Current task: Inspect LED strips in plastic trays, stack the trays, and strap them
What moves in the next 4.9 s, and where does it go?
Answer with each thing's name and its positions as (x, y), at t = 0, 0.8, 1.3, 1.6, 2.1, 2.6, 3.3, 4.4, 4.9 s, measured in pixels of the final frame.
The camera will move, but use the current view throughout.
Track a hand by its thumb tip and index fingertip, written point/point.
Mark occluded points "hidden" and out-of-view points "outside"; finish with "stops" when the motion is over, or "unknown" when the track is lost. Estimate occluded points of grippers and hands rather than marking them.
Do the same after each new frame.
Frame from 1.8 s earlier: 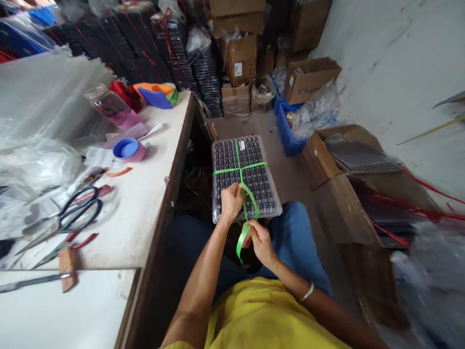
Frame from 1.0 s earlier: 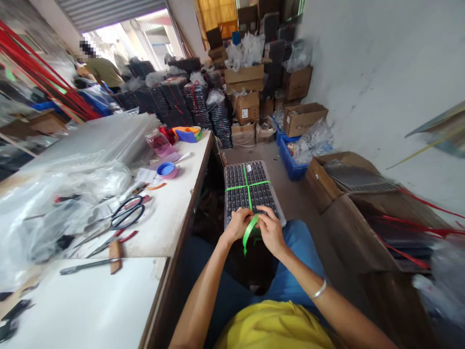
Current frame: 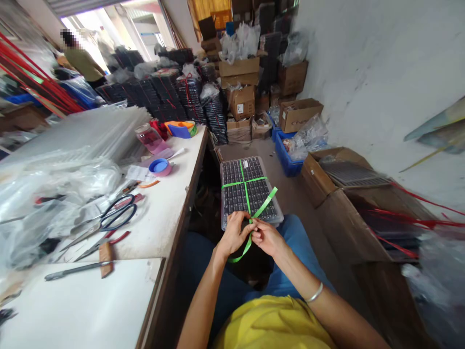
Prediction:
green plastic strap: (248, 204) (251, 205) (249, 204) (247, 199) (248, 200) (247, 200) (248, 199) (246, 203) (230, 200)
left hand: (251, 223)/(252, 220) (247, 215)/(245, 222) (253, 228)/(254, 213) (257, 216)/(256, 222) (250, 221)/(250, 213) (247, 223)/(255, 219) (249, 223)/(250, 227) (254, 237)/(256, 242) (245, 263)/(249, 267)
right hand: (251, 222)/(253, 225) (261, 227)/(261, 228) (261, 234)/(266, 245) (264, 207)/(258, 208) (255, 215)/(253, 219) (262, 222)/(253, 214) (257, 213)/(253, 215) (253, 205)/(252, 206) (133, 216)/(133, 222)

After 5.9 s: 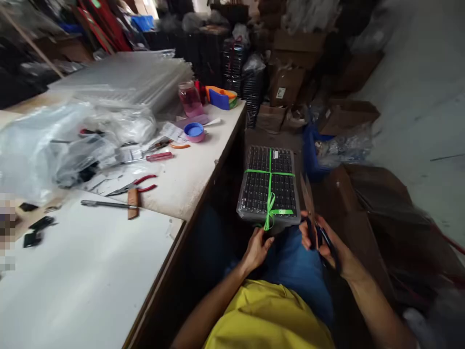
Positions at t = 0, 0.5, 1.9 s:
black-handled scissors: (314, 221) (298, 263) (268, 249)
left hand: (271, 238)/(271, 231) (266, 246)/(266, 258) (247, 236)/(245, 250)
right hand: (321, 247)/(301, 215) (299, 281)/(291, 259) (264, 253)/(261, 251)

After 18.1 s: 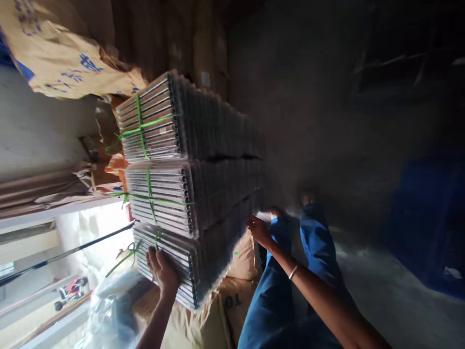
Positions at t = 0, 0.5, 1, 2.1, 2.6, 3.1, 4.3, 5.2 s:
stack of clear plastic LED trays: (169, 262) (167, 262) (166, 263) (166, 261) (167, 257) (167, 255) (167, 260) (161, 273)
right hand: (244, 219)/(244, 218) (228, 187)/(222, 173) (218, 178)/(212, 161) (245, 193)/(239, 180) (231, 231)/(231, 228) (238, 235)/(239, 234) (221, 238)/(227, 226) (193, 262)/(200, 238)

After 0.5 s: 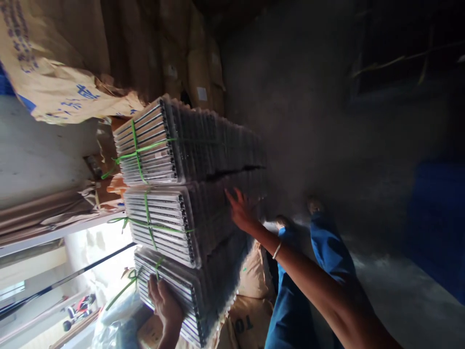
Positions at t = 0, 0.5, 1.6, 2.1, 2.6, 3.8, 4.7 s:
stack of clear plastic LED trays: (171, 291) (170, 291) (170, 289) (171, 285) (171, 282) (171, 288) (164, 308)
right hand: (231, 204)/(224, 189) (220, 197)/(212, 180) (250, 211)/(242, 197) (237, 251)/(237, 247) (245, 255)/(246, 253) (227, 261)/(233, 246) (198, 296)/(204, 268)

